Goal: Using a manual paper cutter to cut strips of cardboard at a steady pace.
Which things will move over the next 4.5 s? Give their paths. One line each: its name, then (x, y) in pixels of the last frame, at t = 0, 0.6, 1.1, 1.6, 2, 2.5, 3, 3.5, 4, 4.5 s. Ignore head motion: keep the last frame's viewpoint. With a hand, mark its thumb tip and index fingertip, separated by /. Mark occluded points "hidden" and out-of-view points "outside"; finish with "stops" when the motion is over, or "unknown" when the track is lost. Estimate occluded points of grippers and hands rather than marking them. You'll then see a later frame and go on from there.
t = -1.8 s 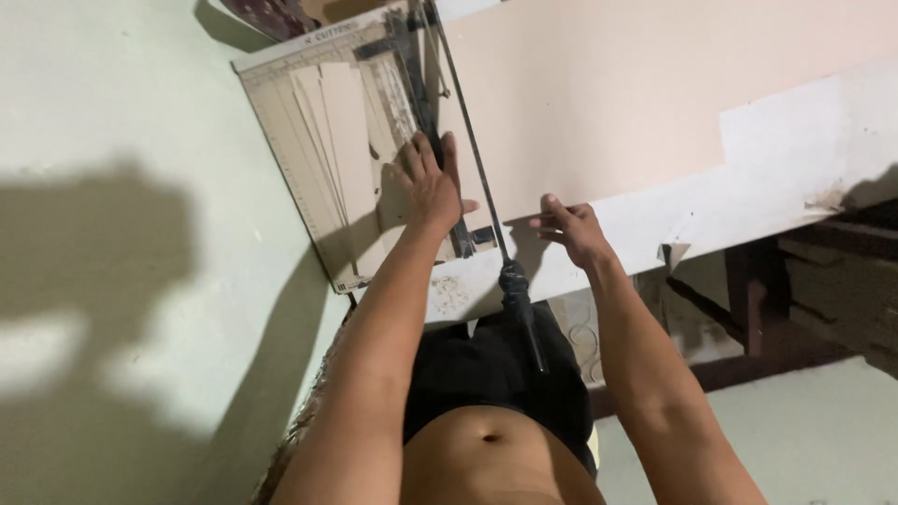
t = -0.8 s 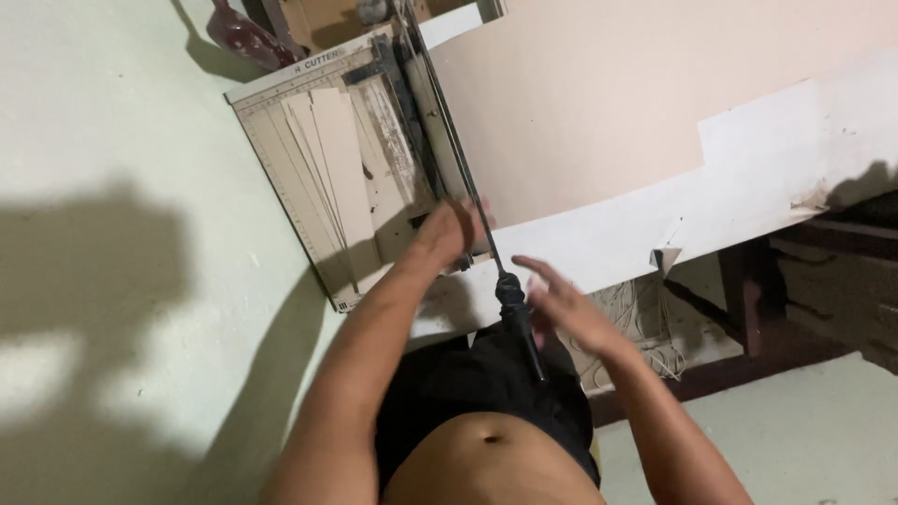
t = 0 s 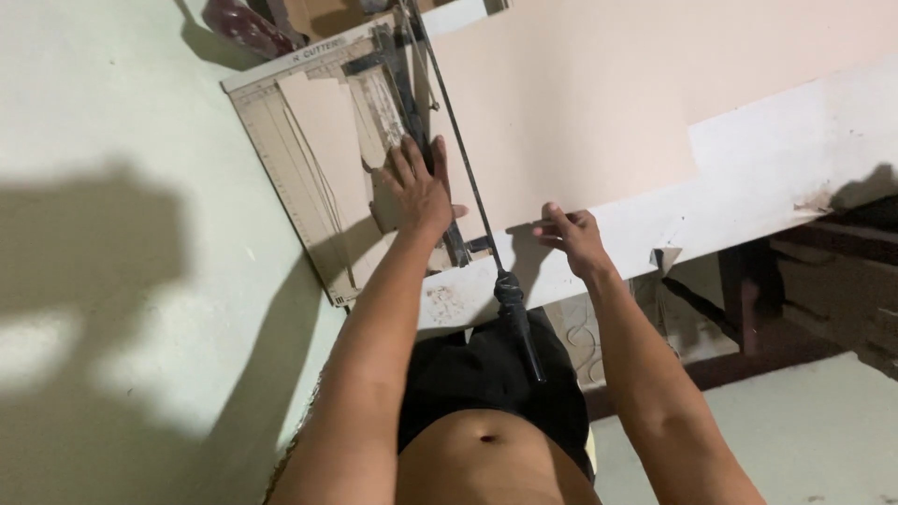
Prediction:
black cutter blade arm with handle: (483, 217) (475, 173) (480, 218) (480, 218) (480, 218) (480, 218) (476, 210) (473, 198) (483, 221) (483, 221)
beige cardboard sheet: (561, 109) (565, 108) (565, 108) (565, 108) (575, 113) (544, 122) (544, 120) (544, 120) (548, 118) (536, 126)
narrow cardboard strip: hidden (454, 139) (445, 144) (337, 164) hidden hidden hidden hidden hidden hidden
narrow cardboard strip: hidden hidden hidden hidden hidden hidden hidden (449, 155) (388, 176) hidden
left hand: (466, 208)/(437, 140) (461, 209)/(439, 138) (486, 225)/(490, 235) (386, 256)/(391, 250) (382, 245)/(384, 222) (463, 218)/(437, 153) (460, 213)/(435, 145) (458, 215)/(441, 147) (429, 266)/(428, 270) (459, 208)/(441, 161)
right hand: (548, 204)/(543, 216) (501, 294)/(508, 252) (524, 254)/(516, 231) (485, 214)/(478, 205) (595, 191)/(593, 201) (542, 210)/(535, 224) (476, 318)/(506, 263) (491, 303)/(504, 260) (581, 200)/(571, 210) (543, 209)/(534, 228)

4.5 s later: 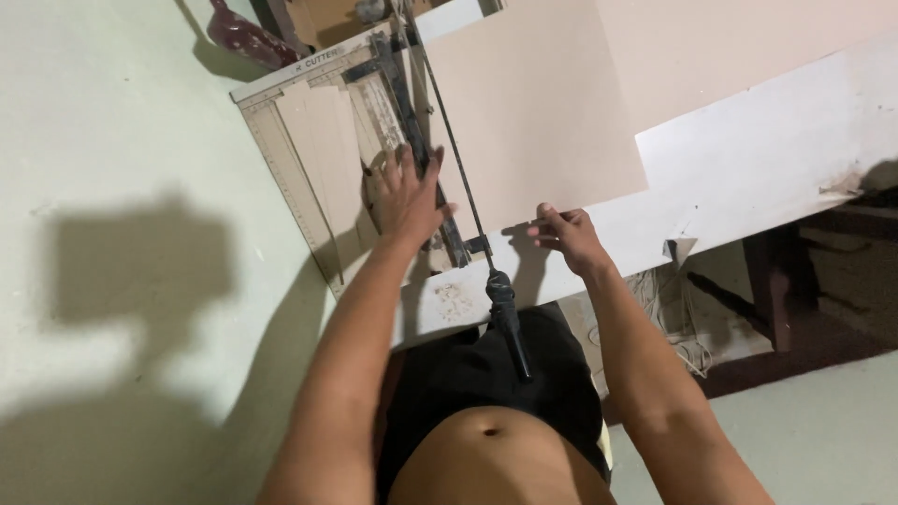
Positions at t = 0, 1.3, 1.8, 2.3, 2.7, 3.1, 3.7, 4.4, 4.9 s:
black cutter blade arm with handle: (477, 217) (477, 217) (477, 217) (472, 206) (465, 178) (477, 217) (486, 213) (477, 203) (467, 170)
beige cardboard sheet: (530, 119) (534, 112) (512, 119) (512, 114) (512, 114) (512, 114) (504, 127) (503, 118) (503, 118)
left hand: (455, 203)/(437, 158) (432, 249)/(431, 256) (454, 206)/(428, 146) (453, 207)/(430, 145) (456, 208)/(432, 140) (467, 214)/(471, 179) (423, 206)/(416, 177) (456, 207)/(433, 141) (457, 207)/(432, 138)
right hand: (540, 202)/(534, 221) (553, 194)/(566, 203) (531, 203)/(527, 221) (477, 320)/(507, 262) (497, 294)/(505, 254) (498, 310)/(525, 258) (536, 209)/(536, 222) (490, 305)/(509, 262) (500, 296)/(509, 253)

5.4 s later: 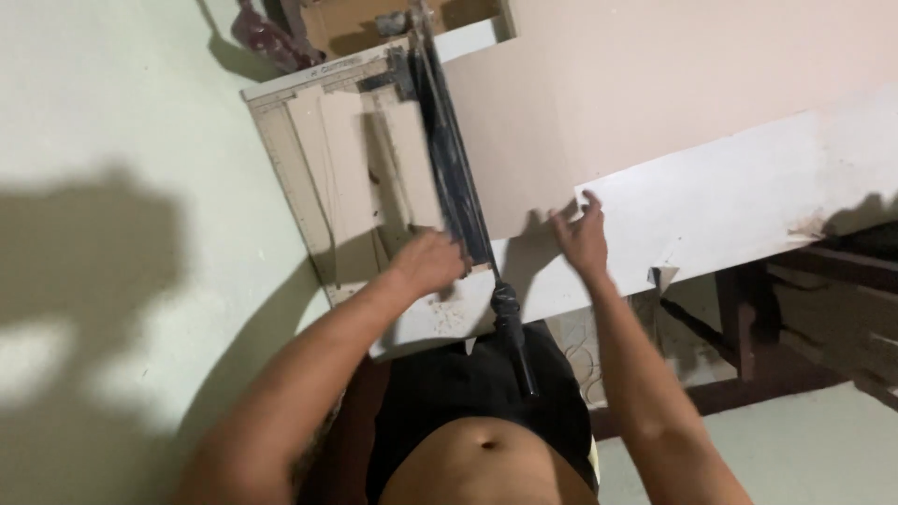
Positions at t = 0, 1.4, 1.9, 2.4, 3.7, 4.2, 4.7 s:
black cutter blade arm with handle: (484, 231) (468, 197) (481, 232) stops
beige cardboard sheet: (511, 143) (496, 150) (496, 150) (487, 156) (504, 168) (475, 154) (487, 151)
narrow cardboard strip: hidden (448, 158) (453, 162) (354, 185) hidden hidden hidden
left hand: (444, 260)/(440, 268) (454, 228)/(438, 161) (453, 226)/(461, 187) (393, 264)/(395, 265) (394, 254)/(406, 241) (457, 230)/(444, 174) (455, 227)/(438, 163)
right hand: (553, 214)/(580, 192) (487, 313)/(501, 274) (483, 335)/(512, 280) (513, 232)/(552, 211) (539, 229)/(541, 218) (518, 208)/(521, 200) (494, 310)/(526, 245)

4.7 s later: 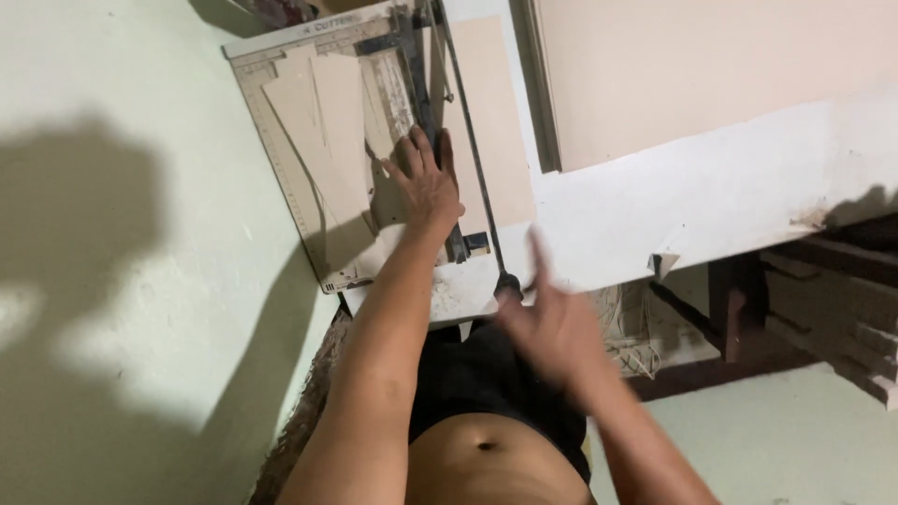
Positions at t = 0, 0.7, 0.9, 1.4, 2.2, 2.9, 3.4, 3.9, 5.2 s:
beige cardboard sheet: (488, 126) (488, 126) (493, 119) (497, 127) (477, 130) (477, 130) (477, 110) (480, 130) (454, 137)
narrow cardboard strip: hidden (452, 133) (374, 160) hidden hidden hidden hidden hidden hidden
narrow cardboard strip: hidden hidden hidden hidden hidden (458, 139) (454, 142) (380, 183) hidden
left hand: (455, 208)/(440, 137) (452, 194)/(462, 193) (425, 259)/(425, 265) (401, 226)/(421, 203) (458, 212)/(436, 141) (455, 223)/(462, 181) (474, 255)/(470, 255) (407, 298)/(404, 300) (454, 204)/(439, 148)
right hand: (500, 300)/(535, 231) (527, 258)/(533, 237) (498, 202)/(539, 176) (524, 191)/(531, 165) (485, 294)/(518, 239) (515, 265)/(521, 249) (494, 194)/(514, 172) (492, 184)/(515, 166) (480, 184)/(479, 181)

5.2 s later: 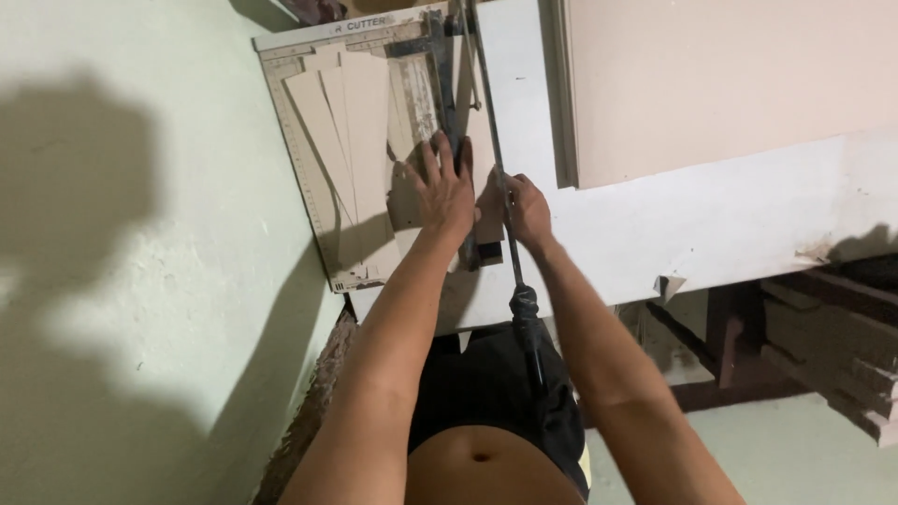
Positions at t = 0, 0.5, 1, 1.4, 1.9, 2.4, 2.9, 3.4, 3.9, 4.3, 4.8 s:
black cutter blade arm with handle: (509, 224) (494, 189) (508, 217) stops
beige cardboard sheet: (480, 140) (476, 139) (477, 139) (382, 169) hidden hidden hidden hidden hidden hidden hidden
beige cardboard sheet: (732, 77) (732, 77) (732, 77) (732, 77) (732, 77) (732, 77) (879, 43) outside outside (838, 48) (769, 119)
left hand: (474, 208)/(464, 150) (475, 208)/(465, 142) (483, 150)/(484, 137) (425, 257)/(434, 249) (401, 185)/(346, 145) (374, 151)/(323, 103) (644, 118)/(601, 61) (615, 97)/(570, 72) (632, 65)/(615, 58) (594, 127)/(583, 108) (431, 275)/(423, 265)
right hand: (501, 190)/(499, 186) (501, 315)/(518, 269) (525, 336)/(554, 271) (499, 205)/(495, 179) (490, 205)/(494, 202) (607, 256)/(614, 239) (657, 143)/(640, 151) (648, 125)/(649, 120) (682, 99)/(671, 110) (675, 165)/(677, 166) (624, 230)/(629, 226)

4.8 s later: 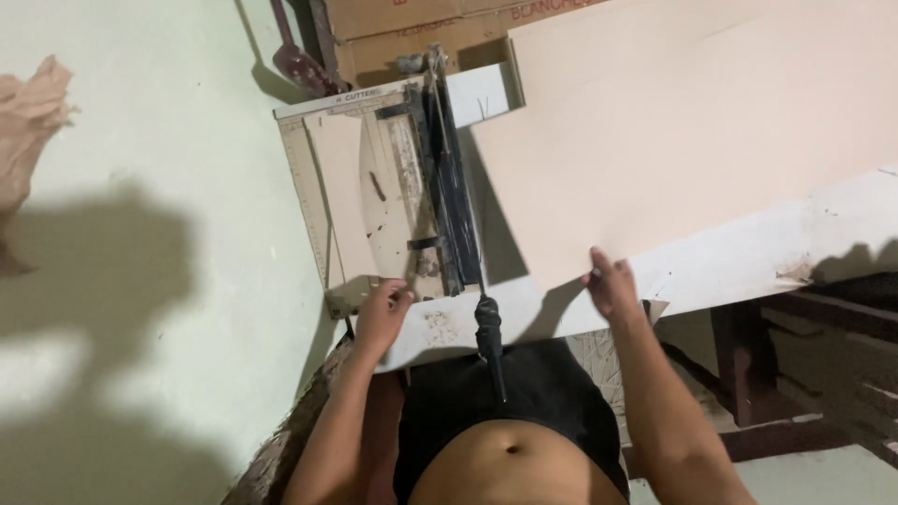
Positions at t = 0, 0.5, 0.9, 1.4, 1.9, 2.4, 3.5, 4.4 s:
beige cardboard sheet: (695, 147) (640, 147) (618, 155) (615, 159) (625, 145) (625, 145) (625, 145) (656, 148)
left hand: (410, 290)/(405, 283) (436, 254)/(429, 237) (452, 223)/(439, 169) (452, 233)/(440, 171) (452, 231)/(439, 170) (467, 214)/(464, 188) (454, 241)/(444, 174) (430, 279)/(428, 283)
right hand: (594, 253)/(601, 252) (523, 248)/(521, 259) (518, 242)/(518, 257) (515, 240)/(510, 257) (460, 327)/(490, 291) (489, 291)/(500, 274) (493, 274)/(513, 253) (569, 235)/(581, 249)

